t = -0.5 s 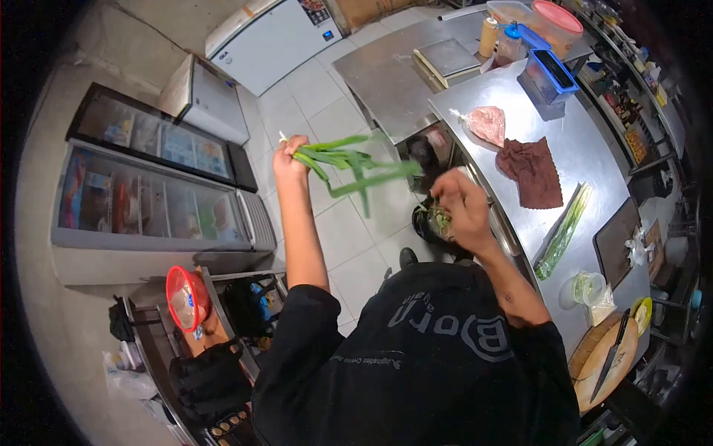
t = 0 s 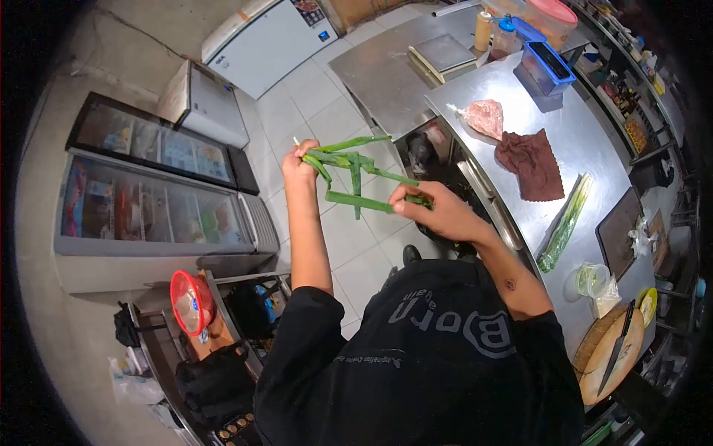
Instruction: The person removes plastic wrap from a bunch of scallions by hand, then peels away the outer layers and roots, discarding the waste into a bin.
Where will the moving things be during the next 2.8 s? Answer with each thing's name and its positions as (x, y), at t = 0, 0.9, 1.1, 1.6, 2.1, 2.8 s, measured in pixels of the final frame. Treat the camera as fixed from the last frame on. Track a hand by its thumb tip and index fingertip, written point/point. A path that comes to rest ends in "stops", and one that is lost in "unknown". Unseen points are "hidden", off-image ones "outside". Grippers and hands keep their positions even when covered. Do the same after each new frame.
bunch of loose green scallions: (343, 163) (336, 161) (338, 160) (347, 163) (309, 179) (379, 190)
torn scallion leaf scrap: (419, 201) (460, 187) (455, 193) hidden hidden hidden
left hand: (297, 141)/(297, 146) (264, 155)/(274, 152) (269, 159)/(279, 155) (279, 165)/(290, 162) (250, 177)/(257, 180) (390, 174)/(391, 188)
right hand: (399, 203)/(398, 204) (446, 178)/(440, 184) (447, 189)/(447, 183) (389, 209)/(388, 221) (459, 204)/(457, 204) (437, 126)/(429, 99)

